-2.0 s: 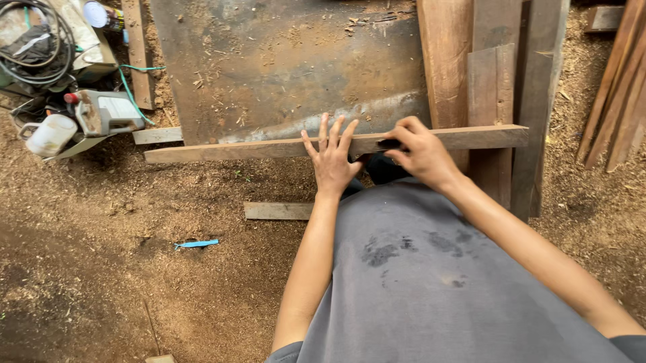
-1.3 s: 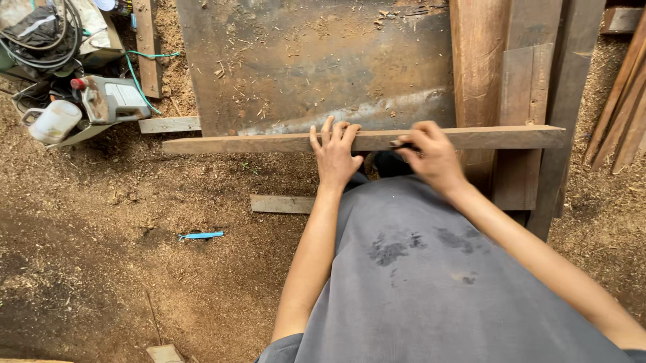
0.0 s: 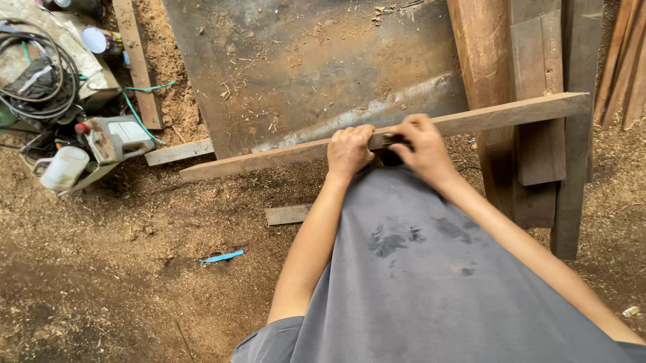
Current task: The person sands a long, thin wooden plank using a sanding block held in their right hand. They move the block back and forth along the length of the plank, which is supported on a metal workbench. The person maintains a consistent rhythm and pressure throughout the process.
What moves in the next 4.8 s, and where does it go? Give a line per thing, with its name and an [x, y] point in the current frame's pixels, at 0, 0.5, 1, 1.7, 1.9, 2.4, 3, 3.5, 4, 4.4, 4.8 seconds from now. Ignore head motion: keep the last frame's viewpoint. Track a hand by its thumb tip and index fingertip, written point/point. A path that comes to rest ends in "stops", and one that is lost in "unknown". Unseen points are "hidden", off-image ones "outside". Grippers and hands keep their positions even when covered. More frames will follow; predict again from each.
dark folded sandpaper block: [396, 140] [387, 139] [419, 138] [399, 141] [402, 136] [387, 134] [396, 136] [401, 134] [412, 138] [416, 135] [486, 121]
left hand: [366, 145]/[370, 133] [370, 141]/[370, 133] [366, 143]/[370, 134] [367, 147]/[367, 135] [368, 146]/[365, 135] [366, 145]/[365, 135] [373, 147]/[374, 131] [385, 147]/[383, 123] [383, 148]/[388, 127] stops
right hand: [395, 148]/[397, 132] [389, 154]/[383, 122] [417, 155]/[412, 118] [402, 160]/[390, 121] [402, 154]/[394, 115] [392, 154]/[382, 114] [401, 152]/[394, 114] [409, 152]/[403, 114] [417, 156]/[407, 119] [423, 152]/[412, 115] [485, 142]/[482, 104]

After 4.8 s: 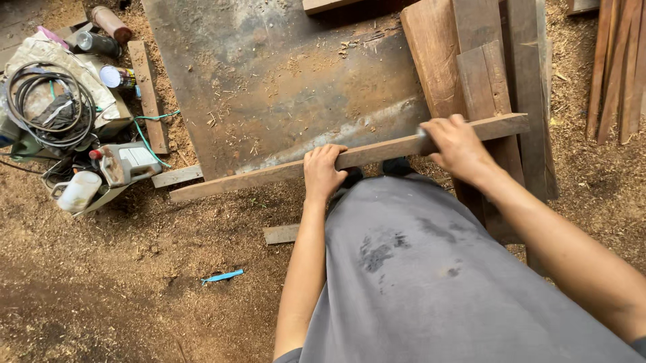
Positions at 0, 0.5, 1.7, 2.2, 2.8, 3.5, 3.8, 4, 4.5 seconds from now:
long thin wooden plank: [350, 157] [349, 156] [347, 144] [342, 136] stops
dark folded sandpaper block: [428, 142] [433, 138] [411, 119] [426, 106] [407, 123] [430, 106] [459, 106] [435, 123] [431, 116]
left hand: [342, 169]/[343, 149] [362, 168]/[354, 141] [372, 154]/[358, 127] [373, 154]/[358, 105] [363, 157]/[360, 108] [370, 151]/[377, 109] [374, 151]/[379, 109] [372, 151]/[379, 110] [406, 151]/[390, 107]
right hand: [430, 162]/[422, 127] [435, 157]/[427, 120] [418, 137]/[407, 101] [422, 125]/[418, 84] [408, 141]/[402, 103] [432, 124]/[422, 102] [450, 120]/[436, 104] [432, 134]/[419, 117] [423, 130]/[410, 116]

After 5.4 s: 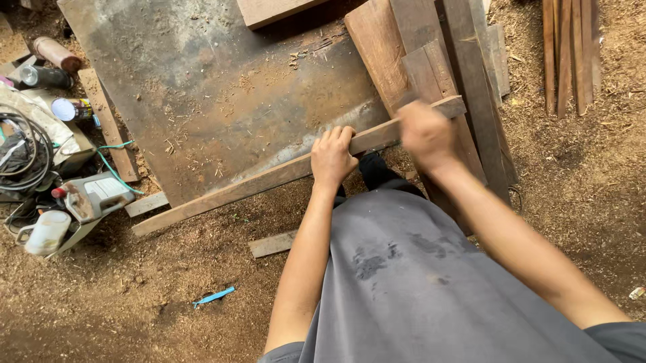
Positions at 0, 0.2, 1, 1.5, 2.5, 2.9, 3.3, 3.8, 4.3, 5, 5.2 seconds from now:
long thin wooden plank: [303, 166] [303, 168] [303, 168] [296, 168] [295, 166] [311, 165] [318, 164] [322, 165] [303, 167] stops
dark folded sandpaper block: [407, 104] [379, 135] [394, 133] [404, 127] [368, 144] [362, 161] [371, 141] [392, 143] [388, 143] [362, 148] [414, 137]
left hand: [346, 151]/[351, 135] [350, 150]/[354, 135] [351, 149]/[351, 138] [345, 162]/[343, 132] [320, 163]/[325, 145] [331, 170]/[336, 148] [339, 166]/[344, 149] [341, 169]/[347, 148] [329, 162]/[336, 144] stops
right hand: [404, 113]/[400, 118] [385, 137]/[383, 140] [397, 143]/[395, 141] [408, 139]/[408, 139] [374, 162]/[378, 155] [371, 176]/[373, 171] [380, 159]/[382, 152] [391, 164]/[381, 121] [387, 156]/[376, 126] [367, 159]/[352, 130] [422, 151]/[405, 119]

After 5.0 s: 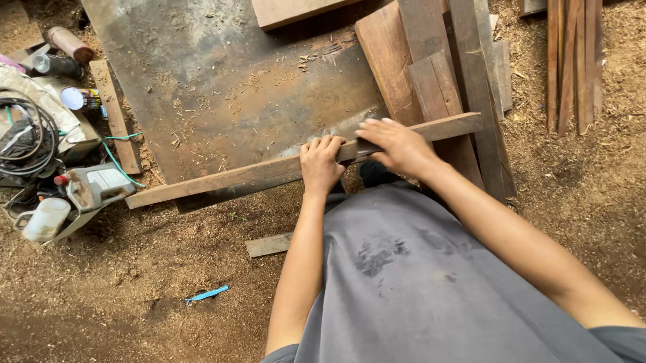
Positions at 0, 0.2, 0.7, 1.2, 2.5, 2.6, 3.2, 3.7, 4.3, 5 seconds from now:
long thin wooden plank: [307, 164] [304, 165] [311, 160] [302, 158] [360, 139] [355, 140] [337, 151] [305, 165] [291, 170] [297, 169]
dark folded sandpaper block: [368, 146] [420, 138] [388, 147] [322, 149] [341, 142] [332, 144] [315, 154] [248, 178] [211, 197] [209, 189]
left hand: [336, 157]/[342, 140] [333, 159]/[340, 142] [340, 169]/[339, 128] [312, 175]/[288, 134] [306, 175]/[288, 139] [305, 176]/[286, 140] [286, 188]/[262, 155] [225, 209]/[197, 185] [199, 219]/[169, 208] [209, 203]/[192, 191]
right hand: [373, 157]/[360, 128] [428, 152]/[413, 119] [388, 158]/[379, 121] [321, 164]/[311, 131] [346, 158]/[328, 127] [338, 160]/[320, 130] [320, 168]/[306, 142] [255, 188]/[238, 167] [221, 208]/[199, 185] [207, 206]/[170, 187]

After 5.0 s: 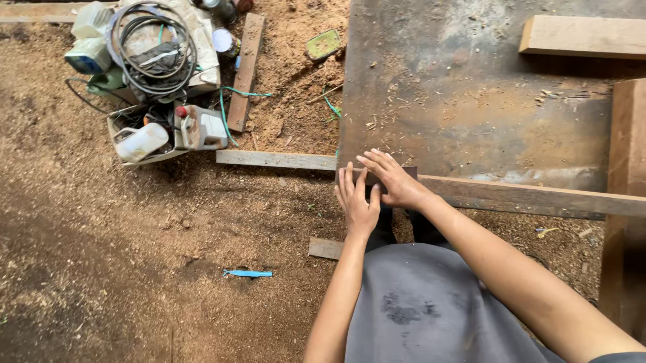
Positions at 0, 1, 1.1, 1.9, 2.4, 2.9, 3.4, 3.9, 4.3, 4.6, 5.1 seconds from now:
long thin wooden plank: [525, 196] [526, 202] [530, 203] [534, 188] [539, 184] [559, 191] [574, 189] [571, 192] [563, 182] stops
dark folded sandpaper block: [396, 175] [396, 184] [394, 182] [433, 171] [436, 173] [457, 177] [495, 176] [507, 182] [538, 177] [522, 180] [531, 170]
left hand: [378, 188]/[365, 169] [379, 199]/[373, 173] [385, 203]/[378, 174] [390, 206]/[388, 168] [394, 197]/[394, 160] [425, 201]/[431, 162] [466, 196]/[474, 153] [481, 191]/[489, 171] [483, 187]/[489, 167] [485, 190]/[491, 167] [490, 185]/[491, 159]
right hand: [377, 190]/[359, 157] [404, 199]/[400, 165] [401, 198]/[397, 165] [436, 187]/[439, 151] [442, 189]/[441, 155] [463, 194]/[463, 160] [503, 195]/[503, 158] [520, 202]/[521, 166] [537, 201]/[547, 160] [529, 200]/[538, 157] [529, 181]/[536, 155]

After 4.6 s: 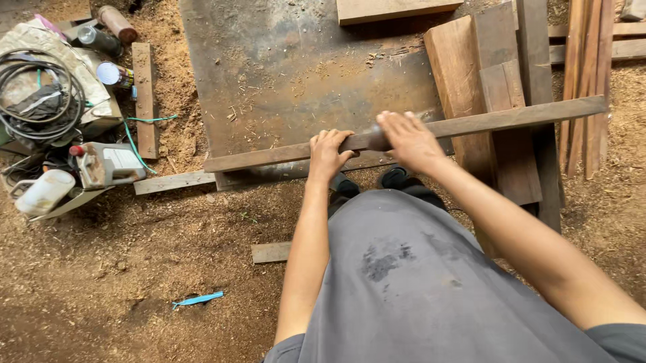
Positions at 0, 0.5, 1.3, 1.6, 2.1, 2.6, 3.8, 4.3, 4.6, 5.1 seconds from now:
dark folded sandpaper block: [378, 138] [377, 127] [394, 126] [441, 122] [414, 132] [405, 140] [455, 123] [449, 122] [436, 132] [437, 133]
left hand: [354, 155]/[352, 133] [355, 149]/[349, 126] [374, 153]/[366, 128] [367, 154]/[368, 135] [375, 156]/[384, 137] [377, 157]/[383, 132] [403, 150]/[402, 127] [407, 145]/[399, 122] [403, 149]/[401, 125] [402, 154]/[406, 131]
right hand: [389, 153]/[382, 115] [377, 137]/[377, 113] [394, 133]/[393, 118] [431, 133]/[431, 117] [413, 144]/[412, 123] [409, 150]/[406, 131] [449, 136]/[448, 118] [448, 130]/[447, 115] [439, 144]/[435, 127] [437, 154]/[432, 131]

